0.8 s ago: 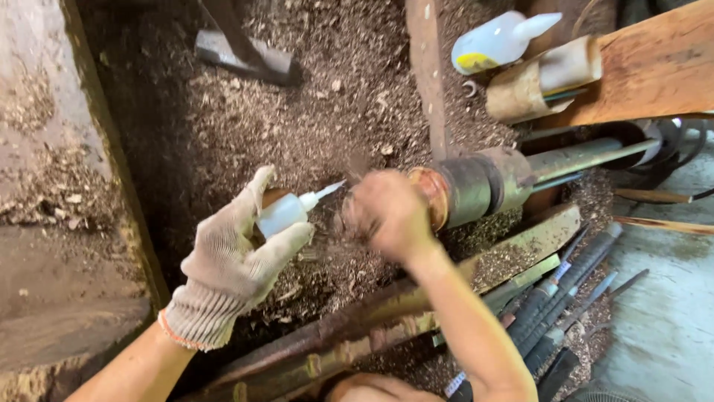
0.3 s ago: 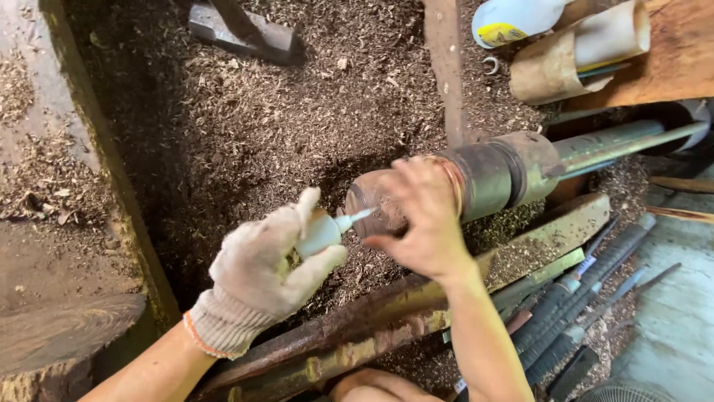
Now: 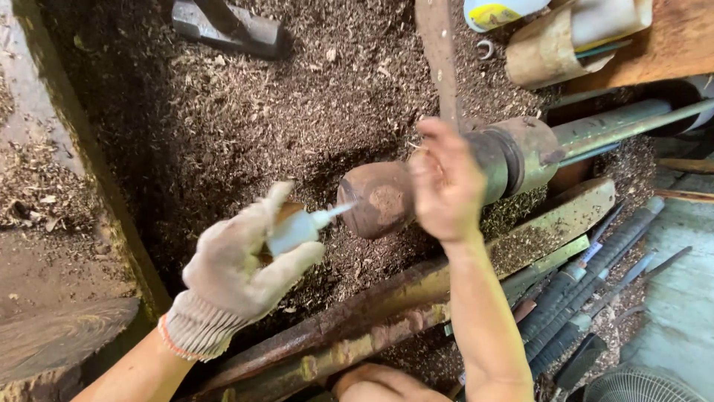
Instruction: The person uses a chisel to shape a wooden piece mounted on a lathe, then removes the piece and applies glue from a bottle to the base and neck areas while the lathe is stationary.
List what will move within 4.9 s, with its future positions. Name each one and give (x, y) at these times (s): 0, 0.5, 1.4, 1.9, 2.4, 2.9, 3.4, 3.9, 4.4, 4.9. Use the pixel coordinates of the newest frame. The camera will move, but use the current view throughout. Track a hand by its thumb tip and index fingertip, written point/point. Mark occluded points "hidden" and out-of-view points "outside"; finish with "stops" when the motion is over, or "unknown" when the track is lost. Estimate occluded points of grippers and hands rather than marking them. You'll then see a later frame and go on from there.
small translucent glue bottle: (296, 231) (325, 224) (368, 220) (247, 238) (268, 256) (279, 237) (283, 238) (281, 233) (269, 234) (272, 233)
turned wooden vase: (380, 199) (391, 188) (389, 188) (378, 181) (377, 195) (375, 186) stops
cylindrical metal lathe chuck: (491, 164) (490, 153) (500, 153) (497, 147) (479, 153) (457, 142) stops
left hand: (314, 239)/(287, 183) (342, 242)/(315, 184) (382, 236)/(358, 187) (270, 244)/(232, 193) (285, 265)/(253, 210) (297, 250)/(264, 203) (299, 248)/(271, 204) (298, 246)/(264, 197) (287, 242)/(255, 195) (288, 238)/(256, 198)
right hand: (417, 154)/(426, 125) (462, 167)/(470, 147) (440, 144)/(441, 138) (423, 121)/(430, 115) (441, 93)/(437, 85) (425, 161)/(433, 141) (425, 161)/(433, 140) (425, 160)/(433, 139) (425, 160)/(432, 139) (424, 152)/(429, 135)

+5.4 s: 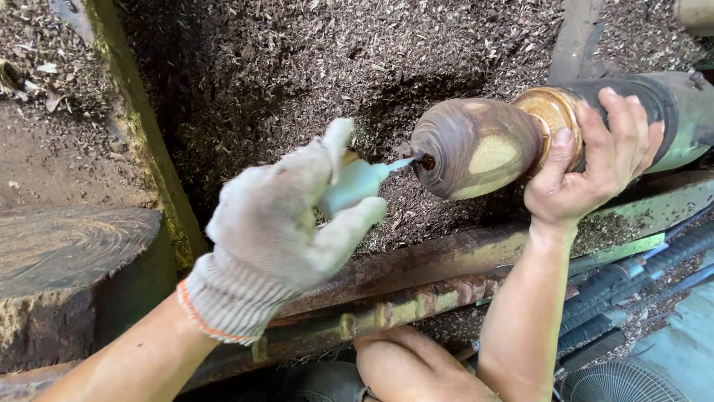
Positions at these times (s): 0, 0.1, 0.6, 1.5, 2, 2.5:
small translucent glue bottle: (353, 184) (347, 188) (366, 181) (287, 148) (322, 135) (346, 161)
turned wooden vase: (479, 147) (478, 149) (481, 148) (462, 193) stops
cylindrical metal lathe chuck: (619, 125) (618, 128) (622, 128) (615, 165) stops
left hand: (379, 202)/(345, 138) (377, 202)/(340, 124) (385, 197)/(356, 136) (302, 197)/(245, 19) (334, 177)/(270, 11) (347, 190)/(293, 32)
right hand: (560, 128)/(576, 108) (561, 126)/(576, 106) (564, 125)/(577, 106) (319, 152)/(285, 140) (375, 233)/(364, 213) (401, 155)/(415, 150)

